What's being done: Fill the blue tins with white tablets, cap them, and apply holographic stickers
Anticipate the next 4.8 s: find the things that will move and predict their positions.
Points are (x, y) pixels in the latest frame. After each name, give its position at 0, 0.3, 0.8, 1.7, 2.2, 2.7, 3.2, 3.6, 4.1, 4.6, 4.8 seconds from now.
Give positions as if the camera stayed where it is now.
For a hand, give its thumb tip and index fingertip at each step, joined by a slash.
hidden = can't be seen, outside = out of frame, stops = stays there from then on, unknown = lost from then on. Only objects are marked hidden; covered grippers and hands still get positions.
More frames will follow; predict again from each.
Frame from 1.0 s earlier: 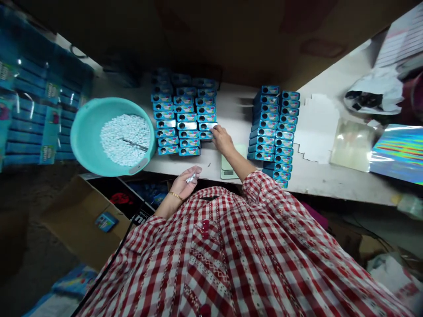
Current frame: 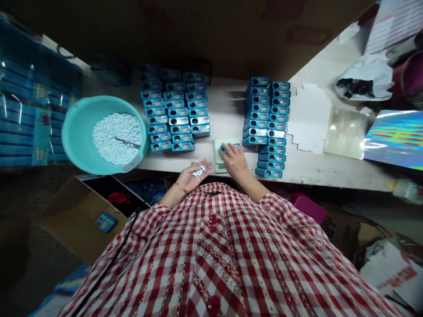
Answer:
blue tin: (229, 149) (230, 149) (230, 149) (223, 149) (220, 148) (223, 152) (231, 150) stops
handful of white tablets: (199, 171) (196, 183) (196, 191) (202, 161) (207, 154) (209, 154) (200, 163) (195, 181) (195, 183) (198, 178) (197, 180)
left hand: (202, 167)/(207, 160) (199, 181)/(202, 171) (201, 185)/(202, 179) (202, 152)/(208, 152) (208, 144)/(210, 145) (211, 144)/(212, 146) (201, 157)/(206, 155) (197, 172)/(201, 170) (197, 175)/(204, 171) (200, 170)/(207, 167) (199, 172)/(205, 168)
right hand: (220, 158)/(216, 154) (199, 182)/(196, 180) (200, 186)/(196, 183) (226, 152)/(226, 145) (222, 155)/(214, 148) (228, 155)/(224, 146) (232, 155)/(235, 145) (200, 179)/(199, 179) (200, 181)/(198, 180) (229, 152)/(225, 149) (205, 178)/(202, 176)

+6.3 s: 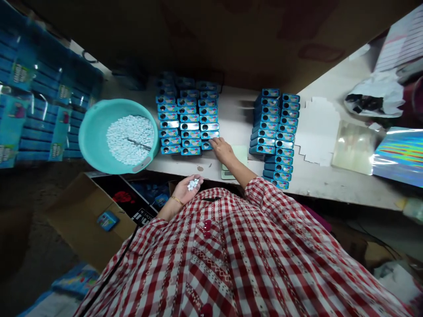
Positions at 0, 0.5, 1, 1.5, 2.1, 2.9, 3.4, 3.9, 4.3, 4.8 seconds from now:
blue tin: (266, 142) (265, 142) (248, 161) (248, 160) (248, 160) (248, 161) (247, 160) (222, 157) (210, 143) (210, 143)
blue tin: (268, 134) (268, 134) (268, 134) (268, 134) (268, 134) (268, 134) (268, 134) (268, 134) (268, 134) (256, 148)
handful of white tablets: (194, 184) (205, 178) (214, 180) (222, 182) (209, 191) (222, 187) (216, 182) (212, 174) (205, 178) (214, 176)
left hand: (194, 177)/(197, 176) (210, 171)/(212, 169) (231, 163)/(231, 159) (223, 175)/(229, 173) (213, 183)/(216, 184) (223, 179)/(227, 180) (218, 174)/(220, 176) (212, 167)/(215, 168) (204, 170)/(206, 172) (214, 170)/(217, 170)
right hand: (212, 147)/(207, 141) (260, 154)/(259, 154) (248, 165)/(248, 164) (238, 183)/(234, 177) (212, 194)/(209, 189) (249, 165)/(249, 156) (249, 165)/(249, 157) (227, 161)/(223, 152) (236, 152)/(234, 146) (261, 152)/(256, 151)

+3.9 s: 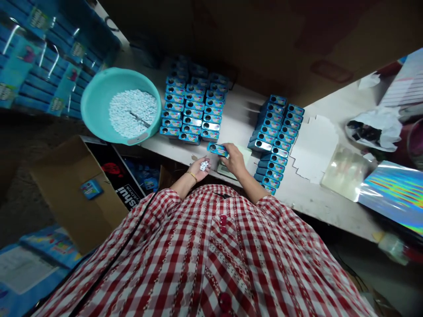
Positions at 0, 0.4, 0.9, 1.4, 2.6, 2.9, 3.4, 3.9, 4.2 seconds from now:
blue tin: (217, 150) (210, 134) stops
blue tin: (266, 138) (266, 138) (252, 149) (240, 156) stops
handful of white tablets: (204, 165) (197, 167) (206, 167) (205, 167) (217, 174) (224, 166) (209, 163) (203, 166) (200, 169)
left hand: (206, 158)/(209, 159) (198, 159)/(200, 161) (207, 161)/(210, 162) (207, 161)/(211, 159) (225, 170)/(230, 165) (230, 161)/(232, 155) (213, 158)/(216, 152) (206, 164)/(208, 158) (203, 164)/(205, 161)
right hand: (222, 155)/(220, 146) (233, 149)/(232, 143) (256, 154)/(252, 152) (257, 160)/(256, 155) (226, 171)/(221, 169) (235, 161)/(231, 158) (253, 157)/(249, 154) (246, 162)/(248, 151) (243, 162)/(245, 150)

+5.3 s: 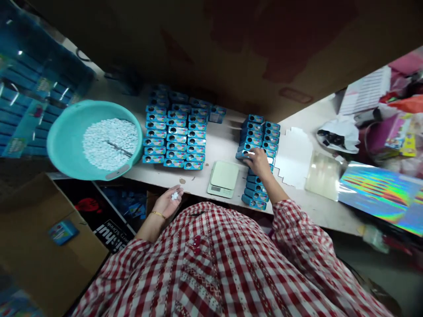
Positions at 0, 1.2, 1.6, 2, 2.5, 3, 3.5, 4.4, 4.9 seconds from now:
blue tin: (249, 154) (228, 174) (228, 174) (228, 174) (219, 181) (223, 181) (224, 179) (228, 177) (228, 177)
handful of white tablets: (176, 195) (192, 194) (193, 194) (193, 193) (203, 182) (208, 181) (207, 181) hidden hidden
left hand: (176, 190)/(178, 186) (193, 190)/(197, 185) (195, 192)/(198, 181) (194, 188)/(197, 182) (201, 173)/(207, 172) (207, 173)/(213, 173) (207, 173)/(212, 173) (197, 209)/(198, 203) (199, 205)/(199, 202)
right hand: (245, 156)/(243, 152) (243, 174)/(240, 170) (244, 176)/(241, 169) (235, 179)/(235, 166) (226, 185)/(220, 174) (229, 184)/(223, 176) (230, 183)/(227, 173) (194, 210)/(192, 208) (200, 204)/(195, 199)

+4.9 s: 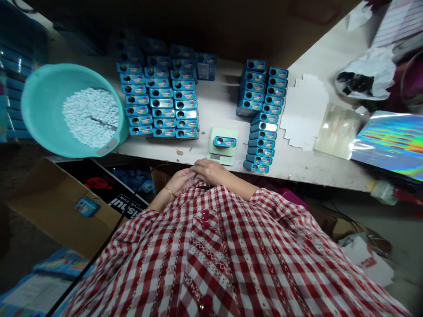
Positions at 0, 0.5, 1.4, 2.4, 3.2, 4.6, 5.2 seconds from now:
blue tin: (225, 142) (216, 88) (206, 69) stops
blue tin: (254, 96) (254, 96) (231, 130) (225, 141) stops
handful of white tablets: hidden (180, 168) (188, 169) (187, 168) (206, 162) (207, 153) (184, 164)
left hand: (197, 173)/(197, 170) (185, 163)/(185, 159) (195, 162)/(194, 159) (190, 163)/(192, 159) (212, 162)/(216, 154) (212, 150)/(215, 143) (186, 159)/(188, 155)
right hand: (198, 172)/(193, 167) (218, 96)/(215, 85) (236, 132)/(232, 132) (233, 148)/(235, 136) (212, 161)/(207, 160) (222, 142)/(217, 141) (214, 123)/(211, 122)

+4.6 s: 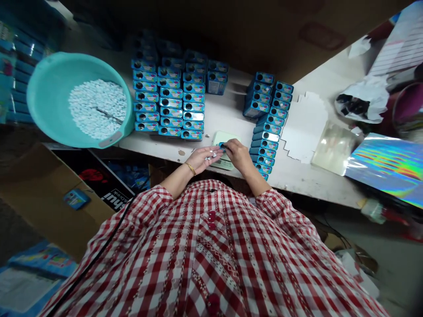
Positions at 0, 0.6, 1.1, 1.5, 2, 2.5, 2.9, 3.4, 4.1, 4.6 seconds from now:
handful of white tablets: (210, 157) (187, 165) (187, 168) (197, 167) (190, 181) (202, 173) (208, 163) (196, 166) (194, 166) (185, 162)
left hand: (215, 154)/(219, 148) (189, 160)/(191, 157) (189, 163)/(192, 161) (200, 162)/(205, 160) (192, 171)/(199, 168) (204, 165)/(208, 163) (211, 157)/(216, 155) (197, 160)/(202, 155) (198, 161)/(200, 157) (225, 150)/(226, 141)
right hand: (226, 148)/(221, 146) (219, 128)/(216, 127) (227, 129)/(222, 126) (223, 155)/(218, 154) (197, 180)/(193, 177) (206, 170)/(202, 169) (220, 155)/(216, 154) (241, 144)/(238, 144) (235, 156)/(236, 142) (236, 152)/(236, 140)

